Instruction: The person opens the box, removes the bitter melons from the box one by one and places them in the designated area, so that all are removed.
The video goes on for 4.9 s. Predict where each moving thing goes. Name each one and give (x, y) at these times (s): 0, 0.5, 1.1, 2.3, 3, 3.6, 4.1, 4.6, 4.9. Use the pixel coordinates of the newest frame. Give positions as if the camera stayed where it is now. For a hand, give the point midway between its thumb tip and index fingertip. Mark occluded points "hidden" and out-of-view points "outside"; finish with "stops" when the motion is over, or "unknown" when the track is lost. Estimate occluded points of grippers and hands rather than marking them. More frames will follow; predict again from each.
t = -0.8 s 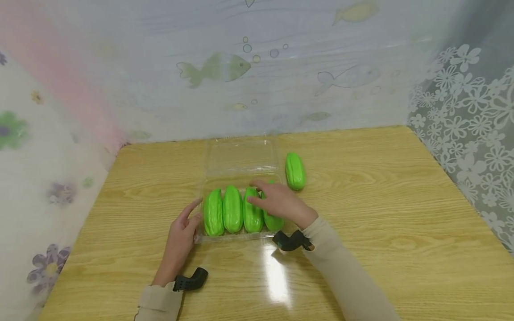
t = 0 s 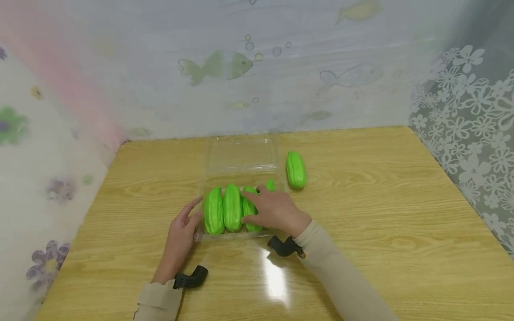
green bitter melon: (251, 210) (252, 210) (252, 212) (250, 205) (253, 199) (264, 192) (276, 183) (283, 178) (290, 174)
right hand: (239, 205) (239, 206) (244, 200) (240, 204) (243, 182) (253, 175) (267, 166) (277, 161) (284, 158)

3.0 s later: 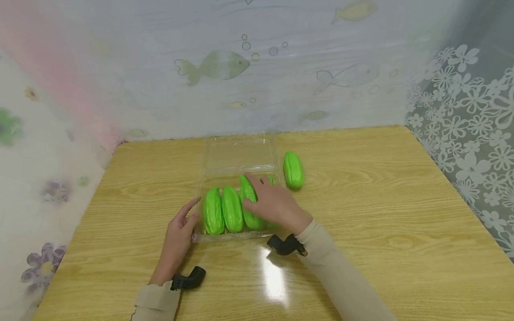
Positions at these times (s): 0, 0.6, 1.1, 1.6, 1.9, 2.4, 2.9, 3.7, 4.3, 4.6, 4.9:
green bitter melon: (252, 202) (264, 195) (276, 186) (283, 180) (290, 176) (301, 169) (313, 166) stops
right hand: (242, 186) (252, 178) (267, 169) (276, 163) (284, 160) (296, 153) (310, 151) (316, 156) (311, 158) stops

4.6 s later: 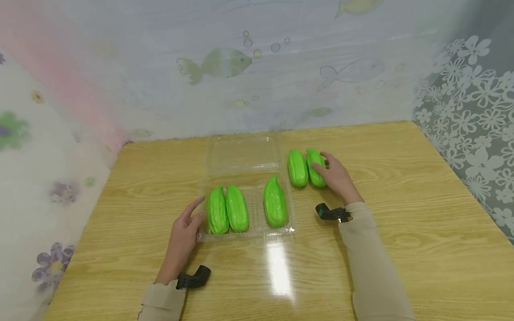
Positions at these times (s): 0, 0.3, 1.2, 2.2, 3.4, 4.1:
right hand: (314, 156) (315, 157) (326, 150) (306, 149) (265, 168) (243, 185)

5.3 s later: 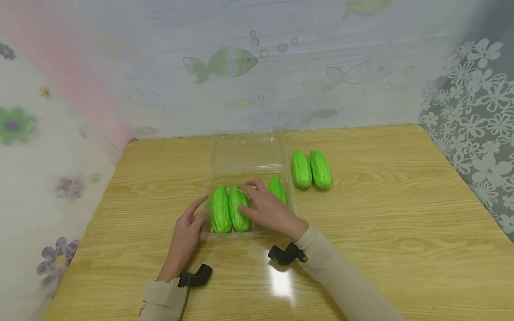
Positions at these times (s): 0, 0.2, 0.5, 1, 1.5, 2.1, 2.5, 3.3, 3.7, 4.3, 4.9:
green bitter melon: (239, 210) (239, 210) (239, 209) (238, 209) (238, 208) (239, 203) (237, 188) (246, 177) (258, 169) (275, 160) (301, 153)
left hand: (205, 203) (205, 203) (205, 204) (205, 203) (205, 204) (205, 203) (203, 194) stops
right hand: (235, 197) (234, 199) (233, 202) (230, 204) (228, 208) (233, 200) (231, 187) (241, 176) (258, 165) (274, 156) (299, 147)

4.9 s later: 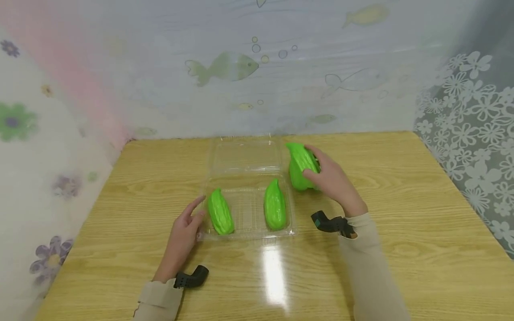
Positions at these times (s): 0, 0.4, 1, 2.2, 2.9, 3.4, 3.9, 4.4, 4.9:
green bitter melon: (304, 163) (317, 161) (330, 162) (349, 177) (342, 179) (339, 180) (346, 185) stops
left hand: (203, 204) (203, 204) (203, 205) (207, 226) (206, 217) (206, 215) (206, 215) (208, 228) (208, 229)
right hand: (302, 157) (315, 154) (330, 152) (348, 166) (341, 168) (341, 167) (346, 162) (356, 160) (347, 158)

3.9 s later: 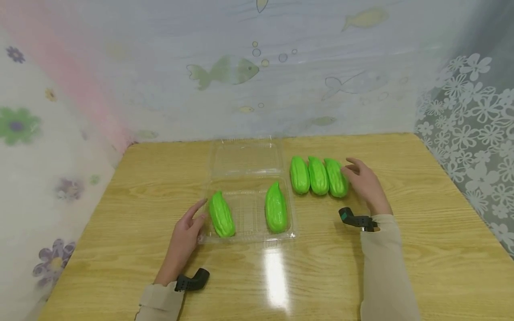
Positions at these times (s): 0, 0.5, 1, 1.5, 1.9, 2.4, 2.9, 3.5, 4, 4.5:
green bitter melon: (276, 209) (276, 209) (276, 209) (276, 209) (276, 209) (276, 209) (276, 209) (276, 209) (265, 213) (256, 213)
left hand: (204, 207) (205, 219) stops
right hand: (343, 160) (352, 158) (343, 156) (330, 158) (321, 163) (308, 166) (290, 178) (273, 196) (259, 211) (251, 222)

